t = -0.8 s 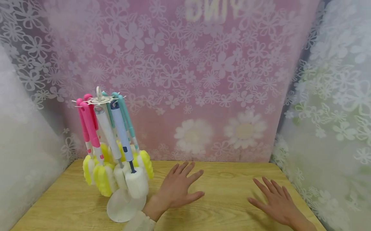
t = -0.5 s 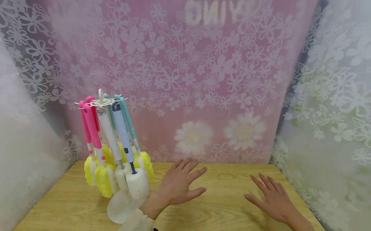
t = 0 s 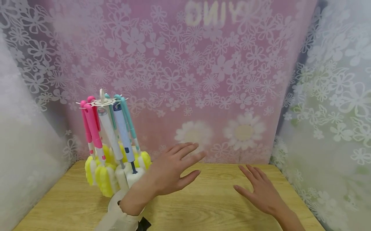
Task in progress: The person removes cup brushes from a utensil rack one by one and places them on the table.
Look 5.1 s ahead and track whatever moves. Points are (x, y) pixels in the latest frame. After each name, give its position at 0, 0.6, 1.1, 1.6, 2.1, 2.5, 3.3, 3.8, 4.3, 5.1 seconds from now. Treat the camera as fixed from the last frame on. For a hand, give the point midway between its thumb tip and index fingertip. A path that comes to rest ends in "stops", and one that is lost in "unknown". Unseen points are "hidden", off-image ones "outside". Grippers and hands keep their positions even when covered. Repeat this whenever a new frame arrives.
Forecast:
left hand: (206, 162) (176, 135) (129, 102) (124, 105) (125, 104) (124, 101) (117, 103) (116, 105) (116, 104) (114, 103)
right hand: (241, 174) (221, 167) unknown

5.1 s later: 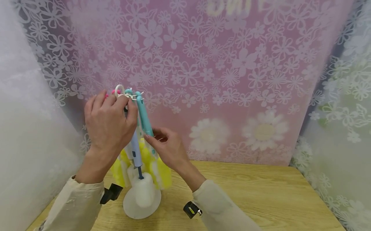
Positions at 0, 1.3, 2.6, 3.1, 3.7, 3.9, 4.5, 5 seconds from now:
teal-handled yellow sponge brush: (152, 141) (186, 187) (185, 198) (182, 198) stops
teal-handled yellow sponge brush: hidden hidden hidden hidden (139, 131) (141, 131) (148, 132) (148, 134)
left hand: (132, 100) (132, 101) (133, 101) (131, 102) (129, 102) (128, 103) (125, 103) (134, 102)
right hand: (150, 133) (187, 171) (187, 189) (190, 188) (203, 179) (205, 177) (206, 175) (200, 175)

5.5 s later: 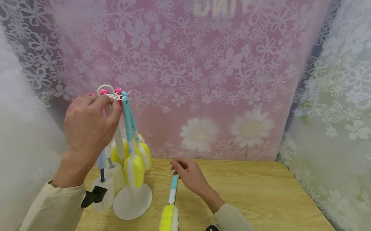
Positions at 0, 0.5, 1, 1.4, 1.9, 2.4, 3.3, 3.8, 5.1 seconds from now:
teal-handled yellow sponge brush: (130, 141) (131, 142) (131, 142) (130, 141) (138, 143) (150, 143) (193, 184) (191, 194) (189, 197)
right hand: (175, 164) (151, 150) (138, 139) (132, 136) (139, 138) (152, 135) (197, 170) (193, 185) (191, 191)

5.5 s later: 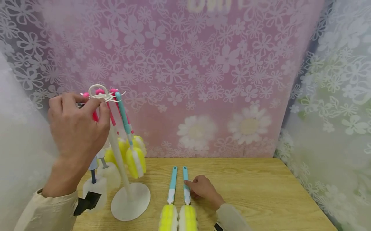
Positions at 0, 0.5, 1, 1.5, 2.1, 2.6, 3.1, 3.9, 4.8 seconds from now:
teal-handled yellow sponge brush: (129, 136) (129, 137) (126, 141) (125, 141) (125, 141) (131, 141) (176, 141) (210, 185) (203, 196)
pink-handled yellow sponge brush: (115, 128) (118, 128) hidden hidden hidden hidden (126, 128) stops
left hand: (105, 101) (100, 107) (99, 107) (108, 104) (107, 105) (106, 105) stops
right hand: (191, 185) (194, 172) (185, 163) (154, 146) (125, 134) (131, 134) (179, 131) (211, 172) (205, 187)

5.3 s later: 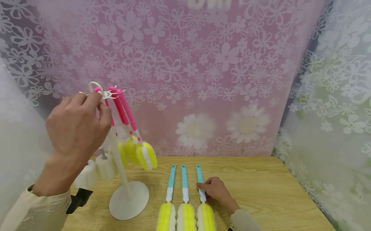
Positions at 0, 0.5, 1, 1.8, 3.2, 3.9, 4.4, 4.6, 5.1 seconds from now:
pink-handled yellow sponge brush: (136, 132) (135, 135) (135, 137) (134, 138) (130, 141) (173, 138) (216, 154) (224, 168) (224, 188)
right hand: (203, 188) (208, 182) (205, 174) (172, 158) (129, 136) (174, 129) (218, 141) (226, 153) (224, 177)

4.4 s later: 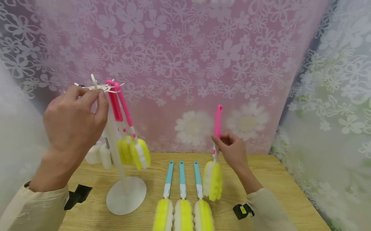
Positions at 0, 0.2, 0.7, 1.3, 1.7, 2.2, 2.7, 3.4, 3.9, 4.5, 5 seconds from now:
pink-handled yellow sponge brush: (216, 152) (223, 166) (222, 186) (216, 190) stops
right hand: (218, 139) (225, 151) (222, 174) (216, 182) (214, 182) (218, 182) (219, 174) (194, 156) (165, 140) (129, 126) (130, 126)

